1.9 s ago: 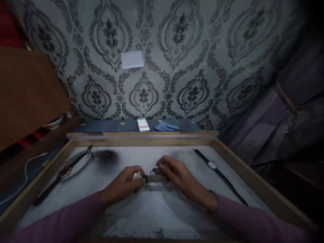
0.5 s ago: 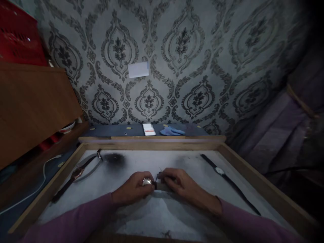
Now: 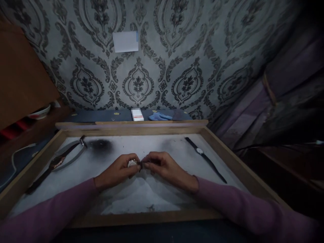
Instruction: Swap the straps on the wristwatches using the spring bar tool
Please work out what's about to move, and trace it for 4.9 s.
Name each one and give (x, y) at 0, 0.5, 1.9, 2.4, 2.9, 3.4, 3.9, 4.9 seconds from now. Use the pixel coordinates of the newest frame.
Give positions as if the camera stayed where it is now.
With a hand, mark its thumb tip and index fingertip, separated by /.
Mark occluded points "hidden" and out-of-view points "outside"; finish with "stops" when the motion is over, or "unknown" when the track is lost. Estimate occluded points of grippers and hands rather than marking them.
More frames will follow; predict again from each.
round watch with brown leather strap: (133, 163) (126, 153) (127, 157) (127, 157) (128, 157) (129, 158) (130, 159) (131, 161)
left hand: (142, 167)/(140, 170) (135, 155)/(131, 158) (137, 157)/(133, 160) (137, 157)/(134, 160) (138, 158)/(134, 161) (137, 159)/(135, 162) (140, 161)/(137, 164) (140, 164)/(138, 168)
right hand: (143, 165)/(140, 166) (135, 154)/(130, 153) (145, 152)/(141, 153) (144, 155)/(145, 158) (142, 155)/(145, 161) (142, 157)/(142, 162) (142, 157)/(140, 164) (142, 160)/(142, 167)

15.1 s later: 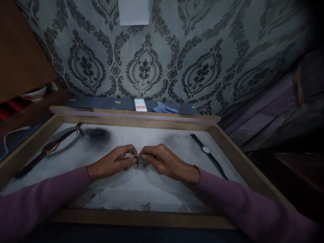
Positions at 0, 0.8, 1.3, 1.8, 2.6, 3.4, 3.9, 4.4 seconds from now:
left hand: (140, 159)/(136, 161) (139, 160)/(137, 162) (140, 160)/(138, 161) (139, 161)/(137, 161) (139, 159)/(137, 161) (140, 159)/(138, 161) (137, 153)/(136, 158) (135, 156)/(134, 160)
right hand: (142, 157)/(142, 165) (140, 156)/(139, 163) (140, 157)/(139, 165) (141, 158)/(144, 168) (143, 157)/(145, 165) (144, 152)/(143, 159) (145, 151)/(145, 158) (147, 148)/(146, 153)

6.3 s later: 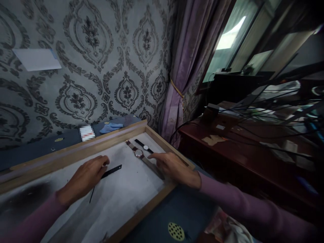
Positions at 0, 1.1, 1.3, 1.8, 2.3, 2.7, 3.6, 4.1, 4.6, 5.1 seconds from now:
round watch with brown leather strap: hidden (136, 149) (139, 150) (140, 152) stops
flat black blade: (112, 171) (112, 171) (112, 171) (112, 171) (112, 171) (112, 171) (112, 171) (117, 168) (105, 159) (101, 160)
left hand: (106, 166)/(108, 168) (80, 199)/(82, 198) (78, 199)/(81, 199) unknown

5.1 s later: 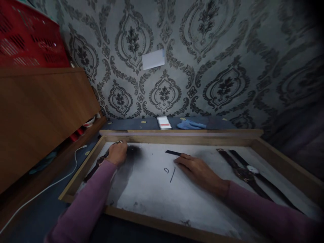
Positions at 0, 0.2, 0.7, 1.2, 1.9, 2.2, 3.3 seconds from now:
smartwatch with gray strap: (119, 142) (131, 144) (152, 154) (163, 166) (165, 173) stops
left hand: (128, 152)/(126, 146) (138, 155)/(137, 149) (140, 148)/(143, 145) (155, 162)/(158, 164) (157, 167)/(159, 170) (158, 160)/(158, 158) (167, 198)/(170, 205)
right hand: (178, 162)/(174, 164) (179, 162)/(175, 164) (179, 159)/(176, 159) (166, 171)/(163, 166) (164, 181)/(164, 169) (164, 187)/(161, 170) (165, 183)/(163, 166)

